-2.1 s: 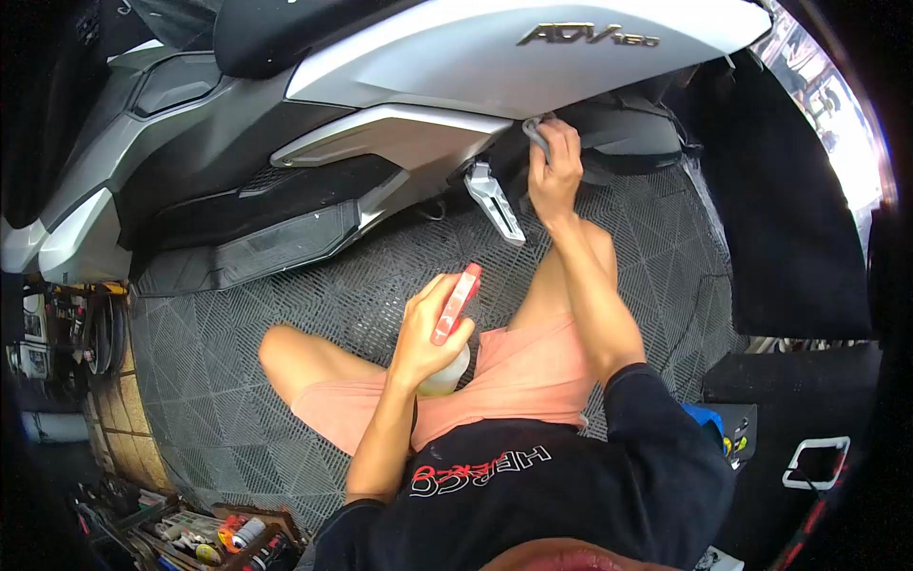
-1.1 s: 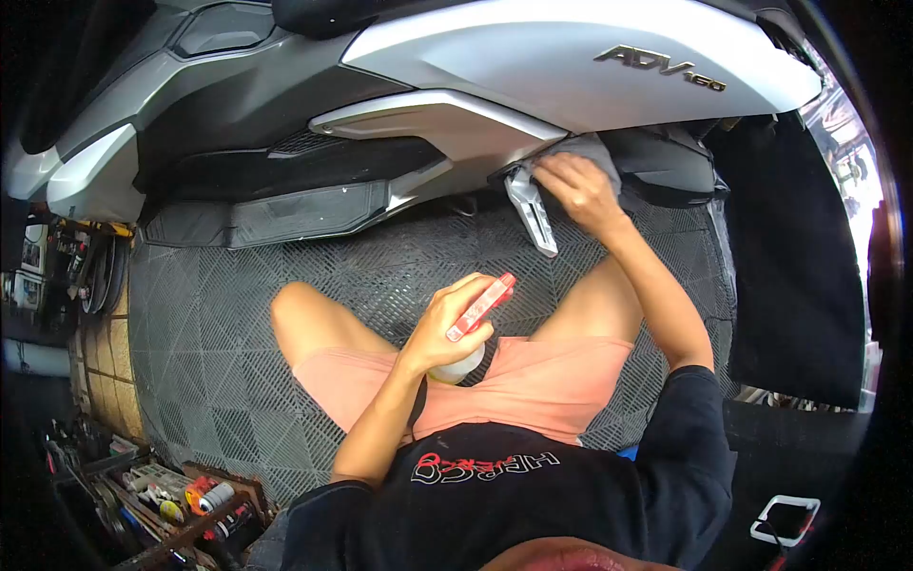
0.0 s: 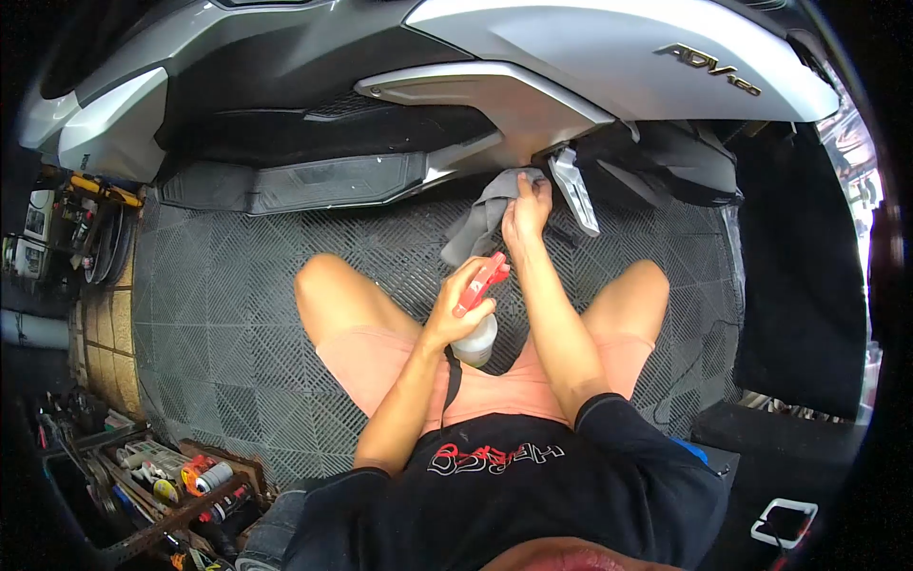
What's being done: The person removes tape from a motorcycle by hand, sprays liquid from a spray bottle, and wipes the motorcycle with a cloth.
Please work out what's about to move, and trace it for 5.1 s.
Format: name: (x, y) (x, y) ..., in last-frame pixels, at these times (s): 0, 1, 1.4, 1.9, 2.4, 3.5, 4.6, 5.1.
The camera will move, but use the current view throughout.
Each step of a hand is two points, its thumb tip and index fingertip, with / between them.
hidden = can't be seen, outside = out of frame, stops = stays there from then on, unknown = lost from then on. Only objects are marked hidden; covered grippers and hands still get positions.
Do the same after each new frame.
spray bottle with red trigger: (478, 314) (502, 330) (485, 335) (330, 281) (253, 280) (268, 254) (238, 255) (221, 255)
gray cloth: (488, 214) (531, 269) (504, 272) (387, 242) (421, 185) (386, 174) (266, 173) (233, 182)
left hand: (491, 300)/(500, 267) (523, 296)/(521, 258) (497, 306)/(494, 274) (354, 271)/(365, 243) (269, 266)/(282, 242) (285, 245)/(296, 221) (248, 236)/(255, 214) (230, 237)/(232, 213)
right hand: (522, 172)/(530, 169) (543, 245)/(531, 233) (514, 251)/(499, 242) (410, 225)/(407, 216) (469, 134)/(484, 142) (412, 128)/(407, 111) (283, 128)/(268, 115) (226, 138)/(208, 130)

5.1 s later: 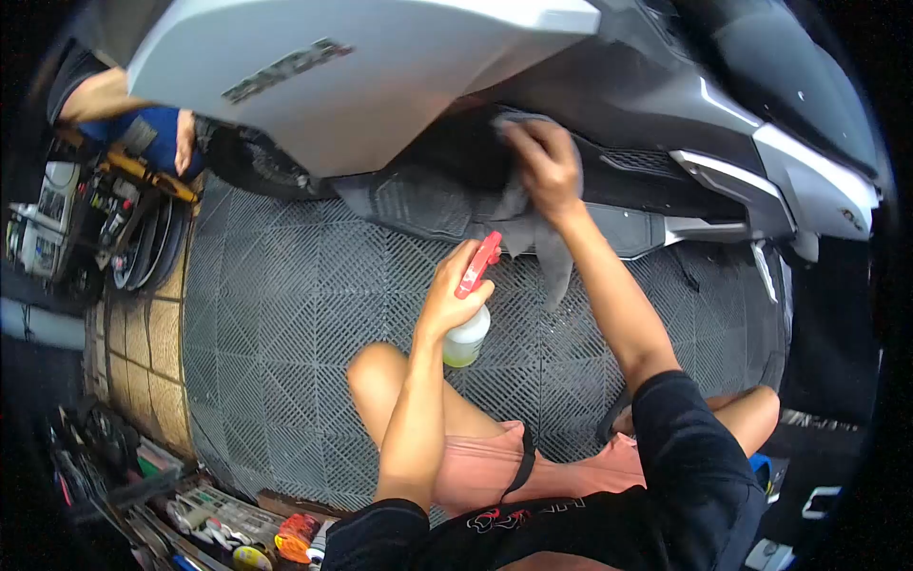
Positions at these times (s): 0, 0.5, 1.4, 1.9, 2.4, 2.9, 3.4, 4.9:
spray bottle with red trigger: (468, 308) (445, 308) (549, 334) (515, 332) (491, 360) (486, 356) (496, 351) (499, 345)
gray cloth: (539, 217) (499, 232) (585, 274) (569, 233) (469, 258) (467, 248) (532, 236) (526, 203)
left hand: (487, 284)/(491, 252) (448, 283)/(440, 246) (569, 325)/(578, 299) (540, 292)/(541, 266) (547, 312)/(540, 294) (550, 332)/(557, 317) (561, 342)/(574, 310) (546, 362)/(565, 344)
right hand: (514, 146)/(502, 126) (418, 181)/(405, 167) (615, 278)/(606, 263) (580, 195)/(579, 184) (411, 162)/(416, 157) (416, 185)/(402, 169) (549, 158)/(545, 139) (418, 188)/(409, 172)

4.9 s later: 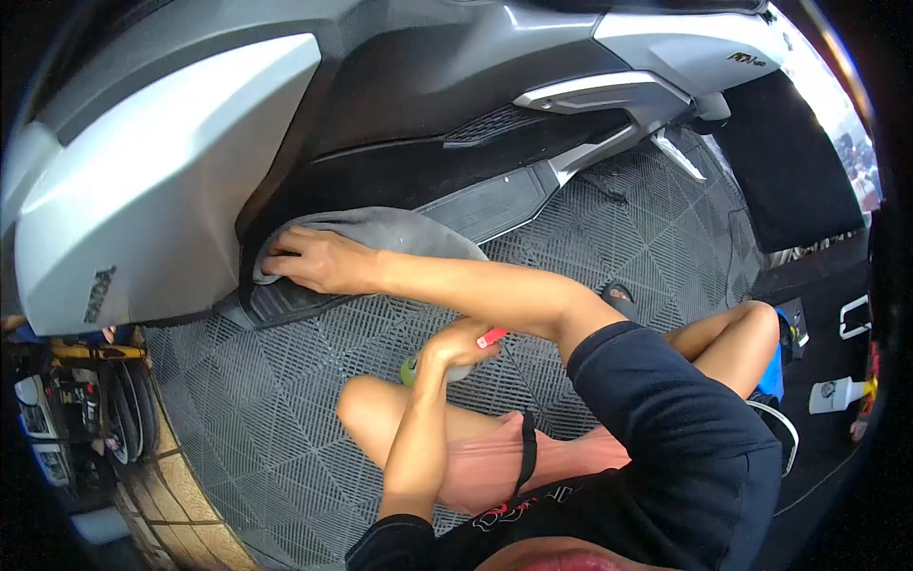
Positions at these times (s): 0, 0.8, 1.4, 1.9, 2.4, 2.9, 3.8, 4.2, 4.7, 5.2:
spray bottle with red trigger: (445, 363) (495, 323) (520, 388) (477, 416) (452, 450) (306, 412) (277, 370) (300, 361) (293, 376) (297, 385)
gray cloth: (388, 233) (579, 262) (579, 337) (495, 357) (448, 410) (297, 352) (230, 374) (235, 389) (320, 376) (383, 405)
left hand: (496, 356)/(507, 330) (514, 340)/(519, 293) (571, 360)/(551, 318) (505, 392)/(478, 371) (447, 443)/(423, 429) (270, 423)/(258, 391) (248, 374)/(228, 349) (274, 355)/(253, 335) (242, 384)/(233, 358) (61, 317)/(58, 306)
right hand: (288, 272)/(272, 263) (643, 239)/(637, 221) (571, 298)/(556, 295) (485, 334)/(468, 329) (425, 380)/(408, 377) (319, 309)/(320, 293) (212, 345)/(201, 330) (214, 344)/(196, 333) (334, 331)/(341, 309) (401, 369)/(399, 356)

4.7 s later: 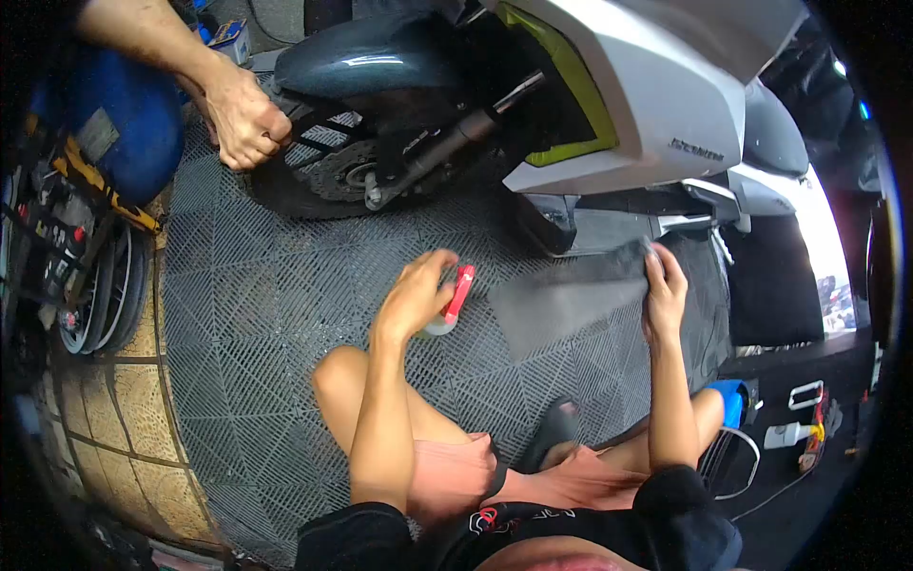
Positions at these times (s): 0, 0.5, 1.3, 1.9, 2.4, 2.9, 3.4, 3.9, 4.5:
gray cloth: (573, 295) (583, 337) (582, 347) (586, 351) (593, 353) (583, 344) (586, 338) (586, 333) (590, 327)
yellow-green masking tape: (592, 103) (592, 103) (581, 84) (581, 93) (581, 93) (627, 112) (577, 168) (576, 175) (511, 185)
left hand: (452, 290)/(452, 258) (505, 45)/(472, 24) (497, 36)/(489, 24) (500, 32)/(485, 24) (458, 28)/(459, 30) (514, 129)/(513, 155) (564, 186)/(549, 186) (596, 156)/(581, 162) (466, 178)/(474, 187)
right hand: (648, 257)/(644, 247) (628, 304)/(624, 296) (640, 315)/(636, 307) (641, 321)/(636, 313) (643, 325)/(639, 316) (628, 316)/(621, 308) (624, 310)/(619, 303) (622, 304)/(617, 297) (623, 300)/(618, 293)

